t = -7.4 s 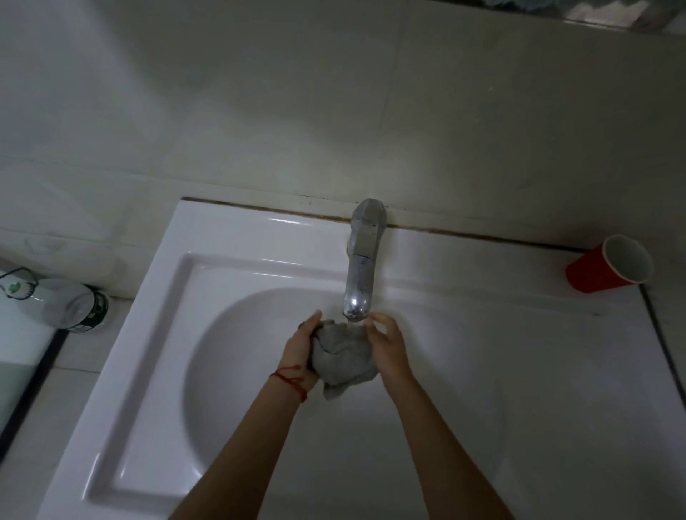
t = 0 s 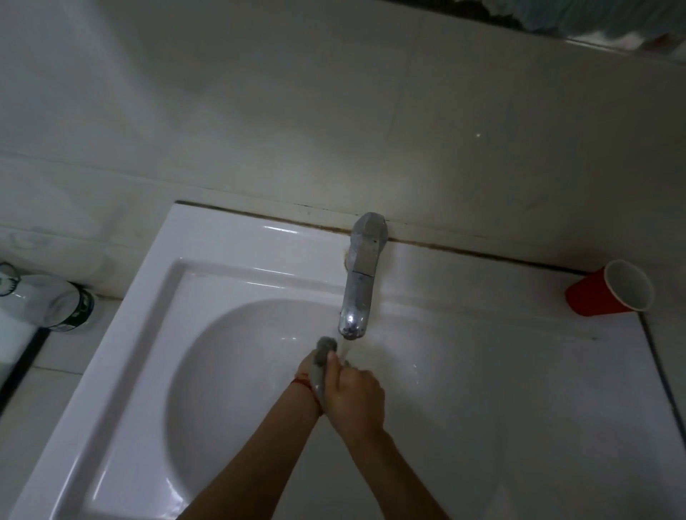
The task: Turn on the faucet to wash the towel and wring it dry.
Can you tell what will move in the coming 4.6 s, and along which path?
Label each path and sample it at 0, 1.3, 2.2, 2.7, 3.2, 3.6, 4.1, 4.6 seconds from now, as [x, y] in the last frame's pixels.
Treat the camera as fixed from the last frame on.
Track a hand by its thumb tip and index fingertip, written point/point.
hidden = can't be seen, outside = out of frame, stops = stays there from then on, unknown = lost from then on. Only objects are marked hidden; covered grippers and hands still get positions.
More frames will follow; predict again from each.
small gray towel: [320, 369] [321, 397] [362, 399] [386, 419] [355, 423] [344, 497] [378, 436] [351, 449]
left hand: [340, 352]/[348, 353] [336, 388]/[327, 384] [333, 382]/[322, 387] [385, 464]/[347, 370] [374, 454]/[374, 432] outside [366, 431]/[359, 409] [379, 452]/[375, 462]
right hand: [335, 346]/[338, 365] [351, 385]/[347, 359] [400, 350]/[395, 381] [377, 373]/[381, 390] [402, 355]/[396, 357] [376, 422]/[387, 393] [395, 458]/[406, 463] [380, 450]/[388, 381]

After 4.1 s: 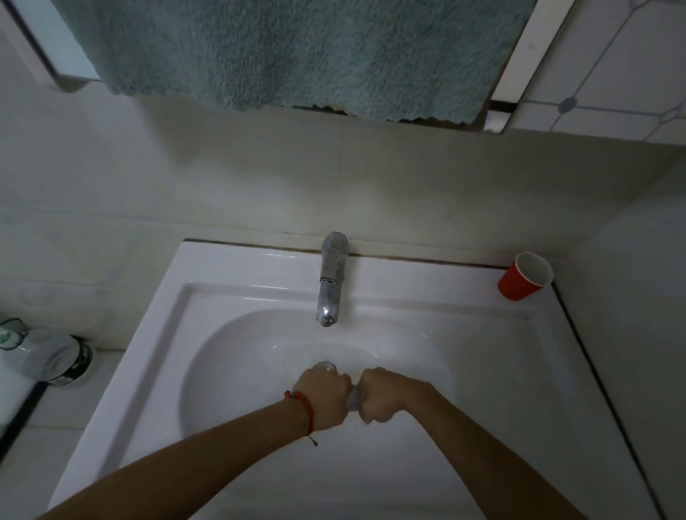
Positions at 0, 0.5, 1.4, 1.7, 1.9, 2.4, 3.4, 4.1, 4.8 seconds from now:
small gray towel: [354, 398] [329, 395] [348, 403] [338, 385] [325, 410] [328, 380] [307, 399] [310, 386] [304, 413]
left hand: [343, 395]/[338, 382] [349, 394]/[348, 404] [336, 399]/[338, 380] [349, 397]/[338, 387] [343, 387]/[351, 416] [325, 393]/[319, 387] [332, 384]/[326, 408] [305, 399]/[302, 367] [304, 424]/[285, 411]
right hand: [369, 415]/[375, 411] [355, 405]/[356, 350] [368, 422]/[375, 422] [342, 398]/[342, 345] [340, 397]/[347, 363] [365, 399]/[358, 383] [327, 357]/[330, 353] [327, 392]/[328, 382] [318, 395]/[309, 390]

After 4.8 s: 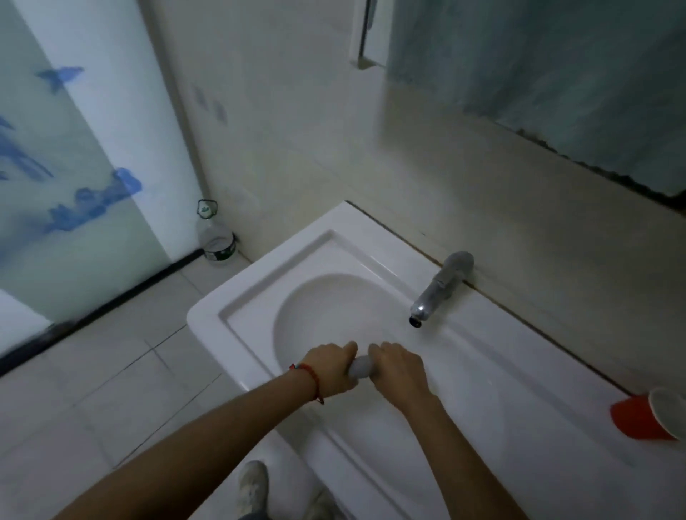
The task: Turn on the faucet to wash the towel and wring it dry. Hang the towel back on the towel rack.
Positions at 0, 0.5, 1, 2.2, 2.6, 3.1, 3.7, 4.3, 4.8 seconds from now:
small gray towel: [361, 367] [117, 367] outside outside outside [6, 79] [73, 65] [78, 54] [88, 33]
left hand: [357, 373]/[349, 355] [138, 383]/[111, 398] outside outside outside [20, 68]/[21, 60] [81, 44]/[78, 39] [96, 36]/[86, 37] [96, 20]/[99, 32]
right hand: [379, 362]/[374, 355] [118, 349]/[133, 364] outside outside outside [29, 62]/[20, 72] [110, 68]/[84, 65] [100, 37]/[97, 28] [91, 35]/[69, 26]

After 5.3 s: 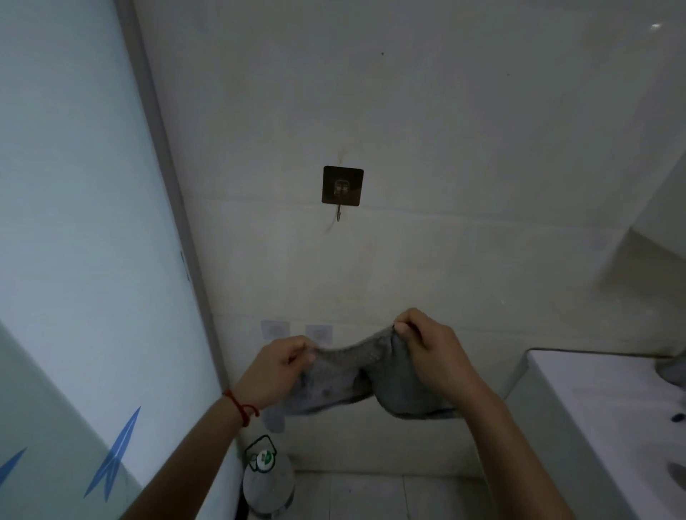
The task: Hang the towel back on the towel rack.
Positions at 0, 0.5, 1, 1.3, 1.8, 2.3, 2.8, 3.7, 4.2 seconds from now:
small gray towel: [367, 375] [374, 373] [379, 271] [386, 202] [460, 24] outside outside outside outside
left hand: [316, 348]/[319, 356] [400, 311]/[381, 319] [384, 184]/[390, 190] [382, 86]/[388, 87] outside outside outside outside outside
right hand: [396, 321]/[396, 333] [433, 281]/[413, 268] [406, 258]/[414, 262] [467, 110]/[470, 114] outside outside outside outside outside

